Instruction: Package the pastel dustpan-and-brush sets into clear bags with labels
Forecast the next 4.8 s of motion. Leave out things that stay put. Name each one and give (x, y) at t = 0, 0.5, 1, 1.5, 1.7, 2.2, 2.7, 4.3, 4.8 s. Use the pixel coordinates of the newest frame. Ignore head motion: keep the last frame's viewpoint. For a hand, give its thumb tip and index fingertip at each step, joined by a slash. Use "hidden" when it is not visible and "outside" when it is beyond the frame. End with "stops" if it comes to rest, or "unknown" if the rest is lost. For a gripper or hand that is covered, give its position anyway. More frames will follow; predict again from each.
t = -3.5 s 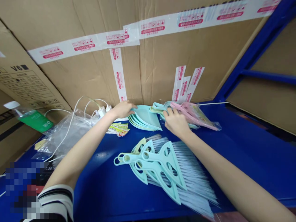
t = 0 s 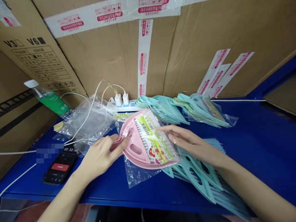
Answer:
pink dustpan: (146, 143) (148, 148) (113, 172) (110, 174) (116, 167) (140, 154) (153, 138) (161, 124) (160, 123)
pink brush with white bristles: (142, 141) (146, 145) (109, 169) (106, 171) (113, 165) (138, 149) (148, 136) (156, 122) (156, 121)
yellow-green paper label: (155, 138) (161, 140) (151, 120) (134, 120) (139, 119) stops
clear plastic bag: (150, 149) (151, 155) (123, 179) (118, 180) (122, 175) (141, 167) (156, 144) (93, 128) (92, 129)
left hand: (114, 145)/(128, 139) (116, 149)/(129, 143) (80, 185)/(91, 175) (73, 192)/(88, 176) (83, 182)/(95, 168) (110, 158)/(117, 147) (139, 158)/(148, 144) (106, 126)/(99, 115) (110, 128)/(101, 120)
right hand: (167, 136)/(155, 131) (162, 143)/(151, 129) (152, 119)/(141, 109) (130, 117)/(129, 113) (136, 120)/(135, 124) (154, 147)/(153, 140) (167, 133)/(158, 126) (176, 125)/(173, 116) (174, 126)/(175, 118)

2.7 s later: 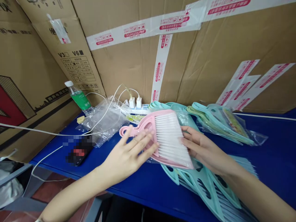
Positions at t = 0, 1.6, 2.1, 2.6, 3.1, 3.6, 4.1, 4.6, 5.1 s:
pink dustpan: (162, 139) (171, 127) (170, 126) (168, 129) (167, 134) (178, 127) (165, 106) (178, 111) (181, 111)
pink brush with white bristles: (157, 138) (167, 126) (167, 125) (164, 127) (162, 133) (175, 130) (268, 161) (255, 196) (255, 196)
clear plastic bag: (164, 141) (109, 123) (107, 124) (105, 122) (101, 118) stops
left hand: (147, 154)/(156, 144) (119, 124)/(114, 113) (122, 126)/(115, 118) unknown
right hand: (176, 135)/(168, 130) (186, 129)/(184, 122) (184, 130)/(187, 124) (182, 133)/(184, 125) (184, 131)/(175, 126) (169, 151)/(170, 147) (246, 170)/(236, 161) (236, 133)/(231, 129) (215, 126)/(207, 107)

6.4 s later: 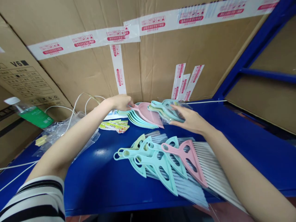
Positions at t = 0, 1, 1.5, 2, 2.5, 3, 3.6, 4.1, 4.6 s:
pink dustpan: (148, 114) (141, 114) stops
teal dustpan: (173, 110) (164, 113) (122, 140) (82, 156) (81, 162) (99, 154) (111, 149) (138, 138) (136, 142)
teal brush with blue bristles: (173, 109) (162, 112) (122, 139) (81, 154) (80, 161) (105, 150) (118, 144) (147, 131) (147, 134)
yellow-green paper label: hidden (171, 112) (138, 136) (128, 124) (113, 128) stops
clear plastic bag: (180, 111) (169, 117) (117, 151) (87, 163) (84, 169) (91, 164) (111, 154) (68, 140) (69, 140)
left hand: (130, 109)/(133, 109) (143, 112)/(150, 104) (101, 148)/(107, 131) (60, 173)/(57, 152) (56, 181)/(60, 160) (80, 161)/(81, 139) (102, 177)/(113, 161) (63, 154)/(84, 141) (62, 155)/(73, 143)
right hand: (169, 119)/(166, 107) (174, 112)/(174, 114) (140, 133)/(138, 135) (125, 128)/(116, 116) (113, 130)/(108, 133) (121, 137)/(121, 142) (123, 142)/(124, 133) (149, 139)/(149, 126) (149, 149)/(152, 131)

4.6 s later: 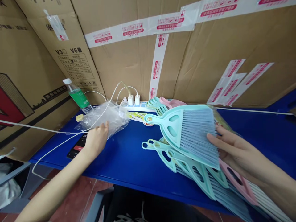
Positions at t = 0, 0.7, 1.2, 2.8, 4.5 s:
teal dustpan: (186, 133) (185, 133) (188, 137) (171, 94) (180, 109)
teal brush with blue bristles: (182, 129) (180, 130) (185, 134) (253, 166) (253, 166)
left hand: (101, 131)/(107, 123) (121, 122)/(116, 116) (166, 138)/(174, 118) (162, 98)/(162, 86) (174, 109)/(173, 106)
right hand: (199, 142)/(194, 126) (201, 141)/(195, 127) (234, 135)/(214, 125) (225, 128)/(218, 124) unknown

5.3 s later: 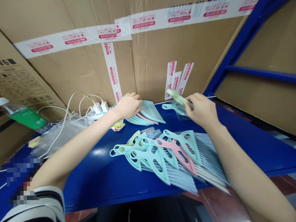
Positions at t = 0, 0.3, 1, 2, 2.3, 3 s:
light green dustpan: (180, 99) (149, 116) (104, 155) (100, 159) (102, 161) (70, 174)
light green brush with gray bristles: (180, 97) (147, 114) (101, 153) (97, 158) (100, 160) (65, 174)
yellow-green paper label: hidden (155, 109) (113, 146) (108, 157) (113, 157) (109, 126)
clear plastic bag: (184, 106) (153, 118) (102, 167) (95, 171) (101, 171) (72, 182)
left hand: (143, 108)/(141, 104) (142, 129)/(134, 107) (77, 171)/(81, 143) (72, 172)/(84, 152) (72, 174)/(84, 155) (23, 200)/(42, 176)
right hand: (183, 102)/(180, 103) (153, 128)/(148, 130) (133, 143)/(134, 152) (114, 147)/(114, 151) (116, 156)/(105, 139) (105, 123)/(106, 121)

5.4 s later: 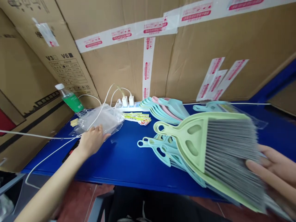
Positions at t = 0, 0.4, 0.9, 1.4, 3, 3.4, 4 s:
light green dustpan: hidden (209, 154) (221, 135) (190, 107) (199, 110) stops
light green brush with gray bristles: hidden (209, 149) (250, 156) (267, 160) stops
bagged teal dustpan-and-brush set: (227, 109) (227, 109) (227, 109) (227, 109) (229, 113) (225, 118) (215, 128)
left hand: (104, 133)/(100, 127) (171, 149)/(171, 133) (191, 147)/(190, 135) (174, 101)/(176, 96) (187, 103)/(179, 102) (188, 111)/(180, 108) (177, 134)/(175, 105)

